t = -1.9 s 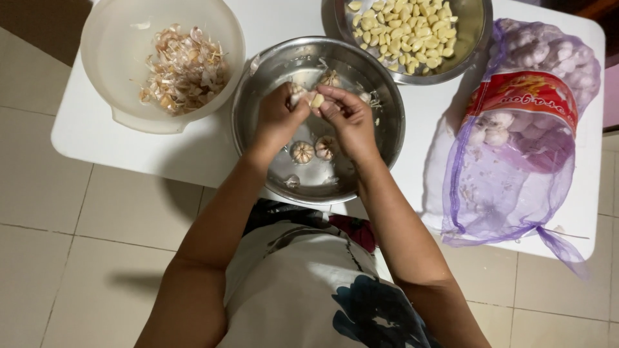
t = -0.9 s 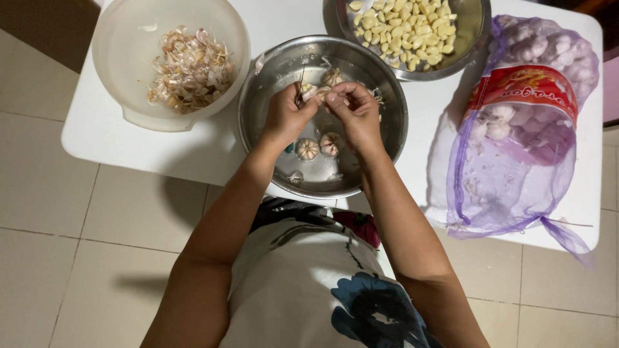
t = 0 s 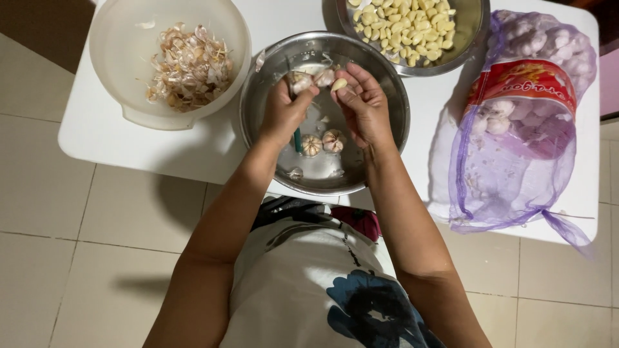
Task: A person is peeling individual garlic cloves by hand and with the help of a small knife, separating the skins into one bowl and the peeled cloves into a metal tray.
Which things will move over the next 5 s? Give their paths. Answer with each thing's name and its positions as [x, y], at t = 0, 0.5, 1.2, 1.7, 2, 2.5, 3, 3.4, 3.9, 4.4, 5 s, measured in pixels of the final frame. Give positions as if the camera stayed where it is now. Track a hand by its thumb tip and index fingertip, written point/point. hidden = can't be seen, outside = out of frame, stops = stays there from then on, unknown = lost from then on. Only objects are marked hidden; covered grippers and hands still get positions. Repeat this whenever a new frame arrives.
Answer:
small knife with teal handle: [293, 104] [223, 39] [230, 54] [251, 58] [212, 49] [247, 82] [272, 105] [287, 119] [317, 102] [312, 99] [312, 101]
pale peeled garlic clove: [339, 85] [439, 9] hidden hidden hidden hidden hidden hidden hidden hidden hidden
papery garlic husk: [299, 82] [236, 29] hidden hidden hidden hidden hidden hidden hidden hidden hidden
clump of wet garlic skins: hidden [308, 108] [302, 103] [305, 119] [304, 113] [198, 48] hidden hidden hidden hidden hidden
garlic bulb with roots: [369, 93] [369, 93] [369, 93] [369, 93] [369, 93] [369, 93] [358, 99] [348, 104] [349, 90] [331, 85] [346, 97]
small tan garlic clove: hidden hidden hidden hidden hidden hidden hidden hidden hidden [325, 77] [337, 89]
left hand: [315, 87]/[313, 93] [248, 34]/[242, 49] [250, 43]/[247, 44] [261, 67]/[271, 71] [236, 30]/[235, 34] [135, 42]/[134, 27] [234, 50]/[244, 52] [309, 111]/[315, 94] [344, 80]/[337, 87] [316, 65]/[324, 81] [336, 77]/[340, 86]
right hand: [339, 90]/[349, 68] [438, 10]/outside [302, 109]/[300, 106] [310, 126]/[306, 125] [303, 117]/[297, 117] [191, 53]/[198, 58] [372, 118]/[365, 102] [349, 110]/[350, 96] [347, 90]/[347, 71] [336, 92]/[338, 84] [350, 97]/[340, 76]

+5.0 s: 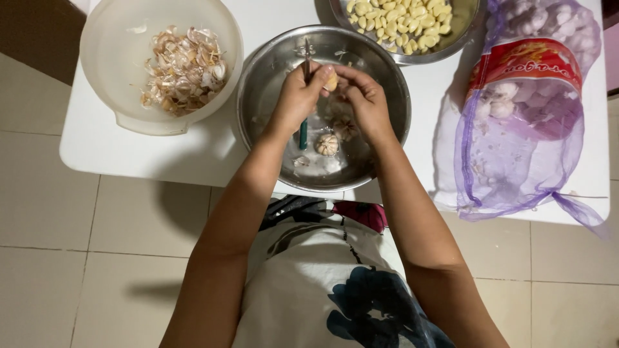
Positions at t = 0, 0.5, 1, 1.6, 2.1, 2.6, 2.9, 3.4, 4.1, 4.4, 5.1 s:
small knife with teal handle: [306, 95] [309, 87] [308, 90] [302, 86] [304, 85] [318, 90] [327, 93] [326, 93] [318, 108] [321, 106] [316, 114]
garlic bulb with roots: [339, 88] [318, 117] [318, 117] [318, 117] [318, 117] hidden hidden hidden hidden hidden hidden
small tan garlic clove: [331, 81] [338, 79] [333, 87] [337, 85] [344, 80] [352, 74] [354, 80] [354, 79] [353, 73] [353, 75] [366, 65]
left hand: [329, 68]/[333, 77] [335, 79]/[336, 77] [332, 85]/[331, 80] [332, 79]/[334, 75] [334, 77]/[335, 72] [332, 80]/[341, 69] [347, 86]/[359, 65] [345, 82]/[359, 68] [339, 82]/[345, 78] stops
right hand: [345, 89]/[333, 68] [342, 81]/[340, 73] [340, 84]/[333, 73] [352, 82]/[338, 76] [348, 83]/[341, 71] [353, 75]/[350, 67] [358, 75]/[351, 71] [354, 75]/[350, 74] [358, 70]/[359, 72] [351, 76]/[353, 66] [371, 67]/[365, 61]

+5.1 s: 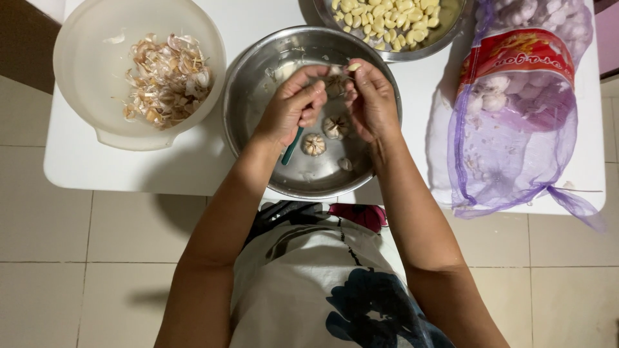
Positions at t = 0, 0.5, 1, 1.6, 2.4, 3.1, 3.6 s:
small knife with teal handle: [304, 121] [313, 103] [310, 117] [310, 119] [310, 117] [309, 120] [293, 111]
small tan garlic clove: [354, 67] [346, 74] [344, 76] [343, 75] [345, 75] stops
left hand: [321, 87]/[331, 77] [333, 93]/[339, 72] [332, 93]/[340, 76] [330, 91]/[340, 76] [331, 92]/[340, 73] [331, 96]/[341, 77] [307, 73]/[317, 54]
right hand: [358, 69]/[352, 63] [343, 81]/[340, 64] [343, 80]/[340, 64] [346, 79]/[342, 61] [349, 78]/[342, 66] [348, 82]/[349, 69] [348, 80]/[353, 65]

